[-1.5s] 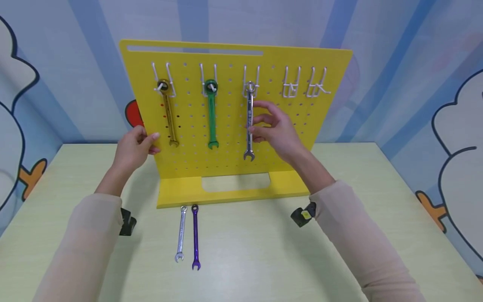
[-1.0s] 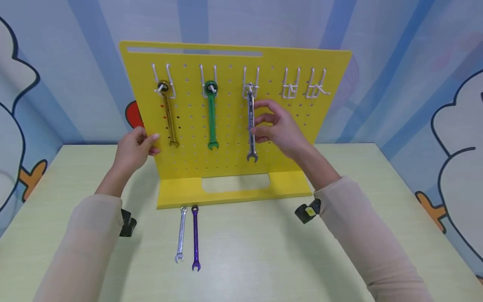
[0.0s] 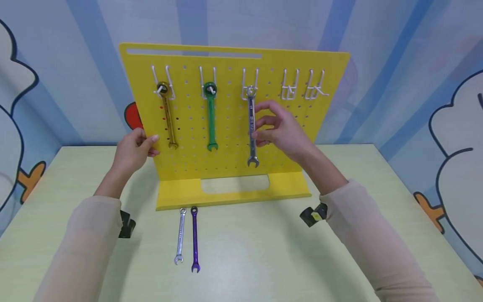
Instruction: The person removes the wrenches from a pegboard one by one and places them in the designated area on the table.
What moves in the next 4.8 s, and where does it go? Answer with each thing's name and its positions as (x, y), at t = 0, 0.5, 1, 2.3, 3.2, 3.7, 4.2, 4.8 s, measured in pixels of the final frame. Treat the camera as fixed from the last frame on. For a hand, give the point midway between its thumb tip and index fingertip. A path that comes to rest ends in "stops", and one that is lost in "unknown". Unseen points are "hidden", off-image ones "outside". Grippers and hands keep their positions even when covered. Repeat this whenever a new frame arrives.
large silver wrench: (252, 126) (252, 127) (252, 131) (238, 184) (220, 217) (217, 228) (216, 236) (214, 242)
right hand: (251, 125) (251, 126) (251, 128) (238, 177) (222, 206) (219, 217) (217, 224) (216, 229)

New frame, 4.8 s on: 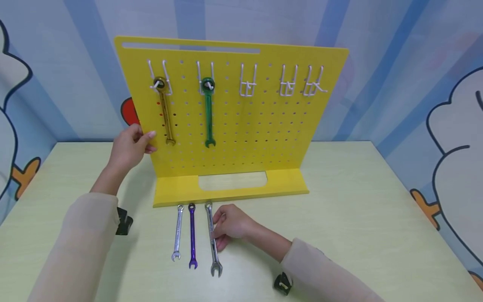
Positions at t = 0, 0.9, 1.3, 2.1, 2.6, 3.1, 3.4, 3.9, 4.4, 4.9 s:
right hand: (214, 225) (215, 224) (217, 219) (220, 196) (219, 185) (221, 164) (221, 151) (219, 136) (215, 128) (213, 125)

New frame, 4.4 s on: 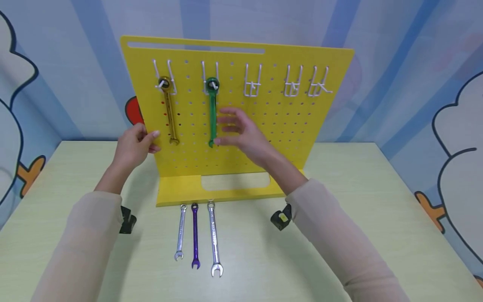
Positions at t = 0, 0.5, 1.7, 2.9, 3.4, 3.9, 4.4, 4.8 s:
green wrench: (213, 112) (213, 113) (214, 119) (218, 126) (218, 127) (219, 129) stops

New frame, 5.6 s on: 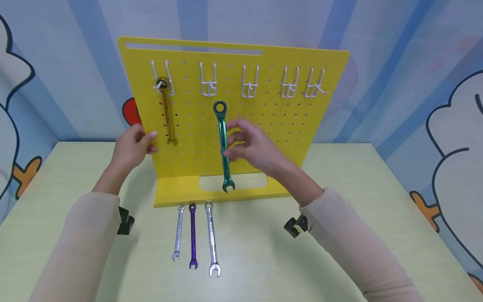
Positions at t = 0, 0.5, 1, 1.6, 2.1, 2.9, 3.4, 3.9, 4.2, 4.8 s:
green wrench: (224, 147) (229, 172) (232, 195) (232, 212) (232, 220) (230, 235) (231, 240) stops
right hand: (225, 143) (230, 165) (232, 185) (232, 200) (233, 206) (230, 221) stops

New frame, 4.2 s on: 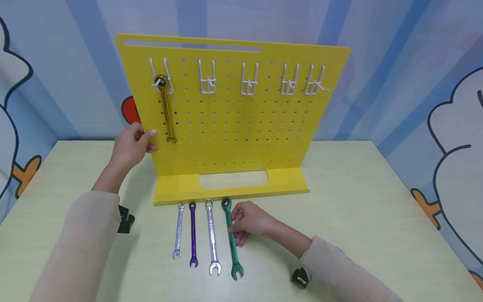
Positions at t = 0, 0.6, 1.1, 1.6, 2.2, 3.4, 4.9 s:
right hand: (230, 221) (231, 220) (230, 211) (229, 196) (223, 179) (204, 150) (175, 121)

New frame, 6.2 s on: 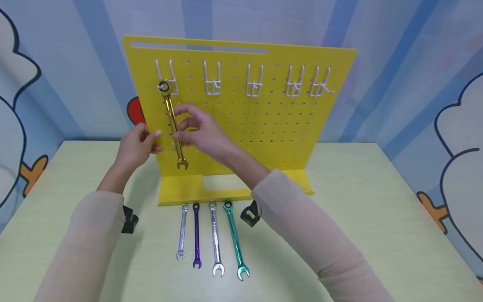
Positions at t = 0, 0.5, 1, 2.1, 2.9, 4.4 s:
gold wrench: (173, 125) (174, 129) (172, 127) (189, 132) (234, 174) hidden
right hand: (178, 127) (177, 131) (176, 129) (191, 134) (234, 170) unknown

